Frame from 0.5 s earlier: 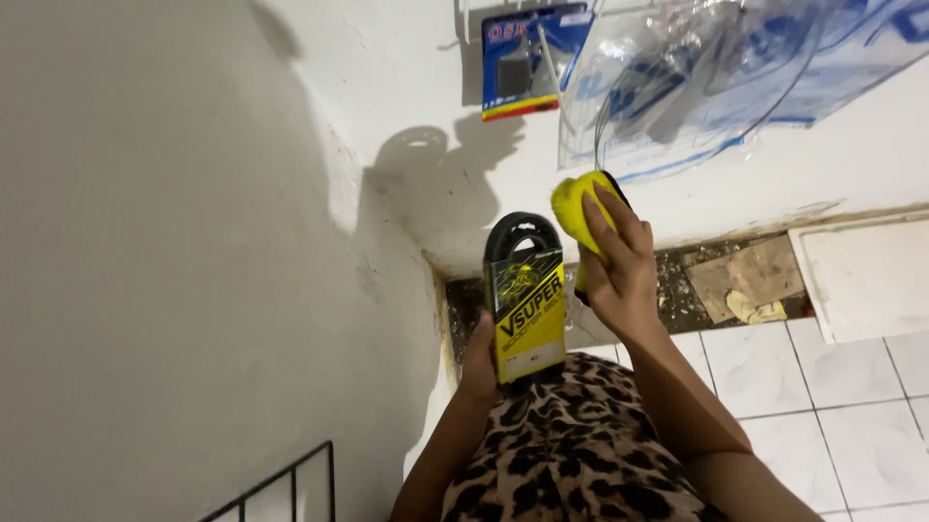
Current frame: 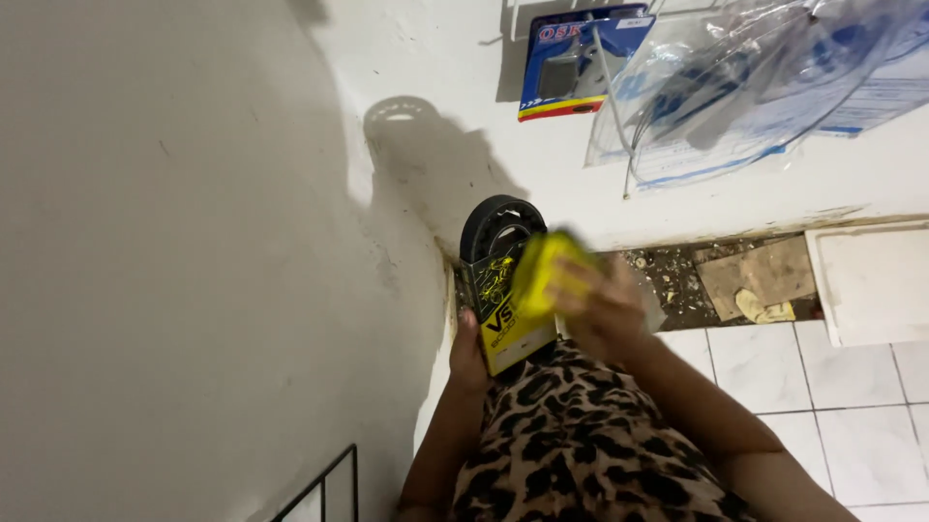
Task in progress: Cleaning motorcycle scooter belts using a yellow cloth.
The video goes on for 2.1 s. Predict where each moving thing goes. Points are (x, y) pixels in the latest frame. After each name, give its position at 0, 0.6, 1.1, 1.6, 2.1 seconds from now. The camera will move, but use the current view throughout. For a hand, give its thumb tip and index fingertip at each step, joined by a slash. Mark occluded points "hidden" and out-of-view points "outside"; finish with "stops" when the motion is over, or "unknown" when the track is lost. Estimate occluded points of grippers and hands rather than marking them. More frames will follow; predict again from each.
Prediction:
black scooter belt in yellow and black sleeve: (507, 287) (513, 293) (508, 295) (518, 301) (532, 295)
yellow cloth with black edge: (549, 276) (578, 254) (567, 279) (578, 295) (599, 318)
left hand: (459, 316)/(502, 296) (455, 313)/(499, 294) (461, 319)/(515, 306) (475, 334)/(502, 316) (483, 325)/(528, 312)
right hand: (567, 305)/(555, 301) (605, 290)/(577, 281) (602, 304)/(569, 299) (597, 329)/(579, 312) (610, 352)/(598, 326)

